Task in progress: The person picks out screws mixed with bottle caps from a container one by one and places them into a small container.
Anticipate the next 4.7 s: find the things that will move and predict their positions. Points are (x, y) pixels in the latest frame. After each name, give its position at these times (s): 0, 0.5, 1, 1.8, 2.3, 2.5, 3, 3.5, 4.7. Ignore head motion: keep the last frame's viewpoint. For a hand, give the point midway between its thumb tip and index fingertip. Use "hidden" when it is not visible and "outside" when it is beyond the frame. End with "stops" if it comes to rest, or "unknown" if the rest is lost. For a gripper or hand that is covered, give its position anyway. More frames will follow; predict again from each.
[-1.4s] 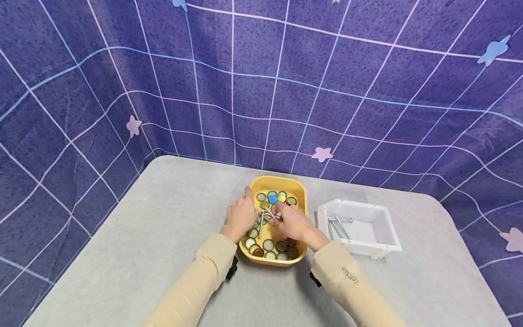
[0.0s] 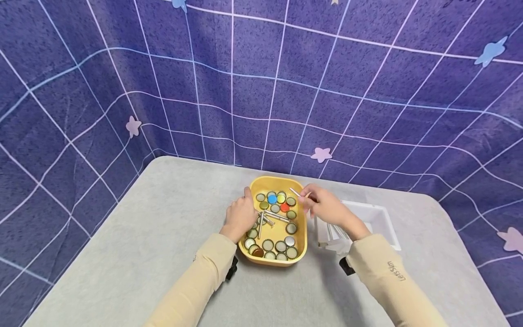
long silver screw: (297, 194) (319, 193) (335, 204) (338, 228) stops
right hand: (294, 200) (316, 199) (332, 210) (338, 219) (329, 210) (322, 206) (302, 205) (276, 211) (260, 230)

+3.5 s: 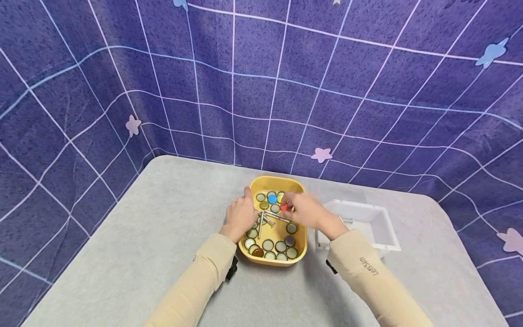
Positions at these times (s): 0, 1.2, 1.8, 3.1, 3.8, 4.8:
long silver screw: (261, 225) (262, 225) (268, 222) (273, 205) (286, 191) (329, 195)
right hand: (276, 211) (260, 230) (264, 229) (269, 212) (282, 198) (327, 201)

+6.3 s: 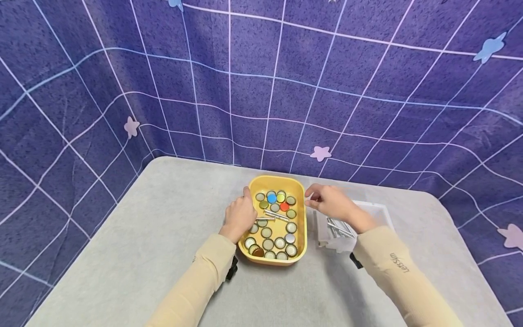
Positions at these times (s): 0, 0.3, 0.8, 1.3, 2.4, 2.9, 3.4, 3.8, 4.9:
long silver screw: (265, 219) (265, 219) (265, 219) (265, 219) (268, 222) (267, 223) (265, 224) (266, 217) (273, 206)
right hand: (301, 201) (281, 205) (263, 219) (257, 225) (263, 228) (261, 226) (260, 226) (263, 223) (268, 213)

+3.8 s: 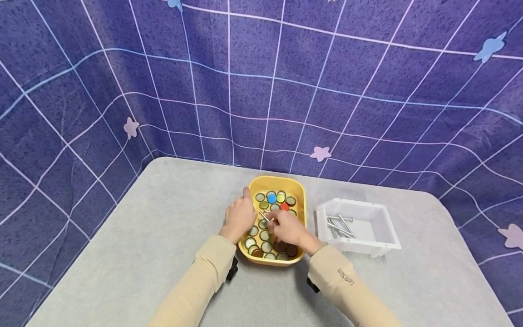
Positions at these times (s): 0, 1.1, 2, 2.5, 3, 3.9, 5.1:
long silver screw: (266, 218) (272, 207) (308, 195) (329, 201) (341, 210) hidden hidden
right hand: (262, 224) (268, 213) (304, 202) (326, 207) (338, 214) (317, 203) (272, 219)

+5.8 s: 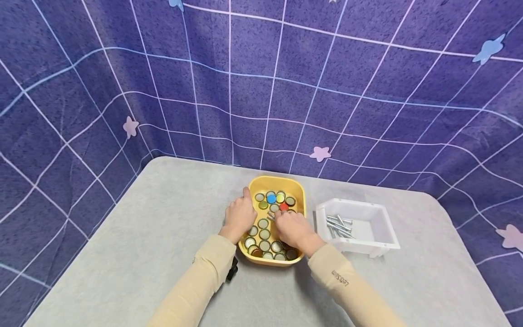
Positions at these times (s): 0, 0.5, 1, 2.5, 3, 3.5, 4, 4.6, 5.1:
long silver screw: (274, 217) (273, 217) (272, 220) (271, 213) (272, 210) (283, 202) (309, 195) (333, 192) (351, 202)
right hand: (274, 224) (274, 224) (271, 224) (266, 216) (266, 214) (276, 206) (302, 199) (327, 196) (347, 206)

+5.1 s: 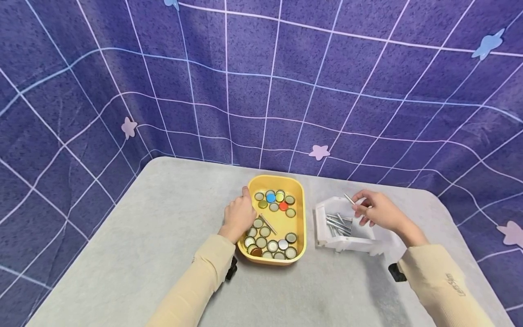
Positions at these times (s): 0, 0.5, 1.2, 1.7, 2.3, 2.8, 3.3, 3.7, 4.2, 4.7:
long silver screw: (351, 201) (355, 226) stops
right hand: (346, 205) (355, 214) (334, 201) (309, 196) (275, 209) (262, 224) (262, 227) (268, 227) stops

